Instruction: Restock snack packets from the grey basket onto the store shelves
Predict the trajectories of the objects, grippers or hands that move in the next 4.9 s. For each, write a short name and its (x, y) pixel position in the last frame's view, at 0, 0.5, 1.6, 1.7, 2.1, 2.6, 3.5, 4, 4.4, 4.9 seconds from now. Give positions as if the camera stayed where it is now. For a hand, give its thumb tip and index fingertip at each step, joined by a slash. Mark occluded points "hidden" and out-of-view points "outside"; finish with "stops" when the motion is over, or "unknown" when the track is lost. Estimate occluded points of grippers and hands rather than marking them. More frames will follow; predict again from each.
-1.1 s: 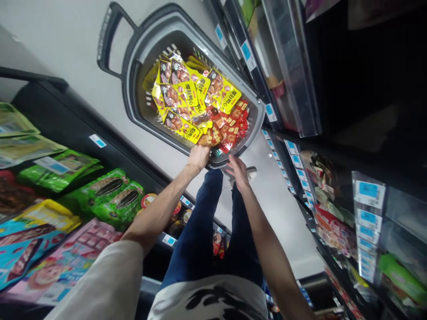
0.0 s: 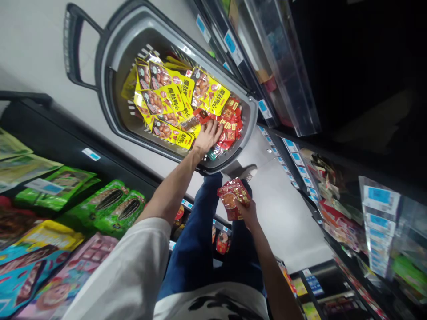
stack of red snack packets with yellow lettering: (234, 197) (233, 204) (239, 215) (240, 214) (225, 223) (214, 177) hidden hidden hidden hidden
bright red snack packets: (223, 129) (217, 126) (182, 134) (177, 122) (59, 93) (23, 92) hidden hidden hidden hidden
left hand: (215, 134)/(223, 126) (205, 139)/(212, 121) (176, 149)/(176, 123) (175, 145)/(175, 125) (114, 139)/(118, 123) (102, 128)/(94, 115) unknown
right hand: (235, 199)/(237, 194) (233, 206)/(235, 198) (237, 223)/(245, 204) (238, 223)/(247, 203) (225, 236)/(229, 206) (213, 186)/(221, 165) unknown

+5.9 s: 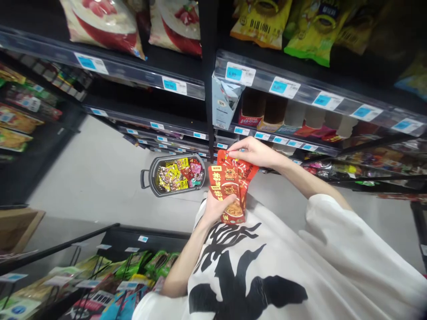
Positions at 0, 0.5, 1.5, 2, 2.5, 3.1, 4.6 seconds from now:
stack of red snack packets with yellow lettering: (227, 193) (226, 195) (228, 194) (232, 208) (282, 272) (291, 265) (274, 237)
bright red snack packets: (242, 166) (246, 165) (241, 176) (272, 207) (320, 274) (325, 268) (297, 226)
left hand: (235, 194)/(229, 187) (232, 197)/(227, 189) (220, 197)/(222, 191) (235, 204)/(231, 197) (283, 281)/(283, 251) (303, 271)/(287, 238) (284, 239)/(275, 227)
right hand: (226, 155)/(225, 160) (254, 143)/(254, 145) (227, 157)/(223, 166) (269, 180)/(268, 182) (310, 249)/(307, 248) (332, 264)/(321, 260) (302, 223)/(293, 215)

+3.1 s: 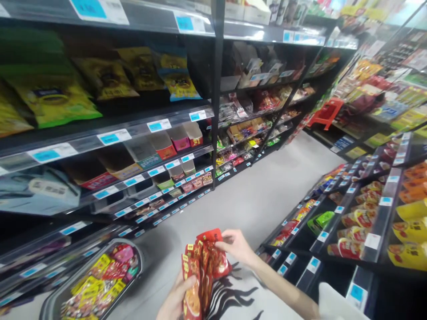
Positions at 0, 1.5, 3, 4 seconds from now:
stack of red snack packets with yellow lettering: (197, 280) (167, 269) hidden (113, 275)
bright red snack packets: (216, 252) (178, 238) (139, 210) (172, 202)
left hand: (198, 278)/(196, 251) (170, 264)/(172, 255) unknown
right hand: (213, 244)/(216, 245) (174, 233)/(177, 229) (148, 222)/(142, 214) (172, 197)/(178, 197)

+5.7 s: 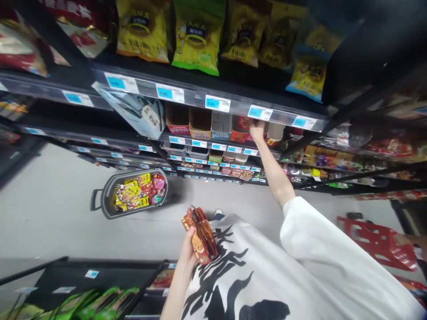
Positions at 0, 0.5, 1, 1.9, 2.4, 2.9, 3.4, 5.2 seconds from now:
stack of red snack packets with yellow lettering: (200, 235) (198, 231) (198, 230) (188, 219) (190, 215) (179, 204) (199, 211) (275, 139)
bright red snack packets: (246, 124) (242, 125) (239, 130) stops
left hand: (196, 227)/(202, 224) (195, 224)/(197, 222) (196, 222)/(197, 219) (195, 211)/(194, 207) (198, 210)/(196, 202) (187, 215)/(189, 203) (193, 222)/(203, 202) (267, 148)/(270, 148)
right hand: (246, 113)/(248, 113) (241, 122)/(245, 121) unknown

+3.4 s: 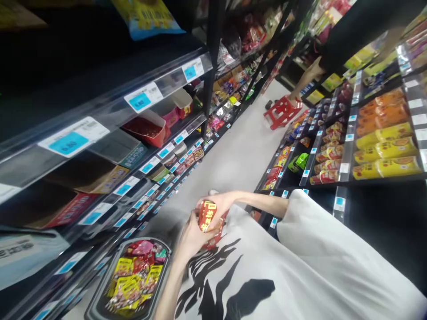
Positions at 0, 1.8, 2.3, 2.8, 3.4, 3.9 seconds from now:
stack of red snack packets with yellow lettering: (209, 222) (187, 104) (187, 99) (185, 105) (179, 126) hidden
left hand: (215, 231)/(203, 213) (190, 118)/(192, 115) (189, 116)/(190, 114) (209, 150)/(208, 148) (198, 234)/(196, 234) (190, 262)/(190, 256)

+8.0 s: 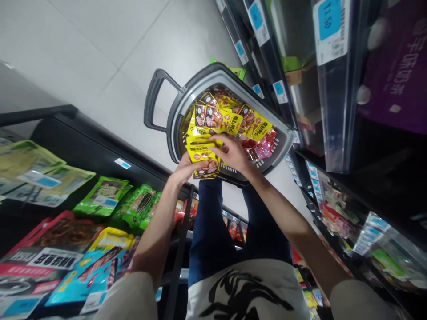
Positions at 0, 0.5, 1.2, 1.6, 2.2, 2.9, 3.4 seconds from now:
stack of yellow snack packets: (204, 156) (183, 152) (190, 158) (187, 161) outside hidden hidden
bunch of yellow snack packets: (229, 124) (223, 147) (243, 162) (263, 163) outside hidden hidden
left hand: (209, 162)/(206, 151) (192, 162)/(185, 150) (197, 165)/(193, 159) (194, 169)/(191, 162) outside unknown
right hand: (216, 143)/(214, 141) (223, 154)/(234, 156) (249, 165)/(252, 164) (269, 168)/(271, 166) unknown

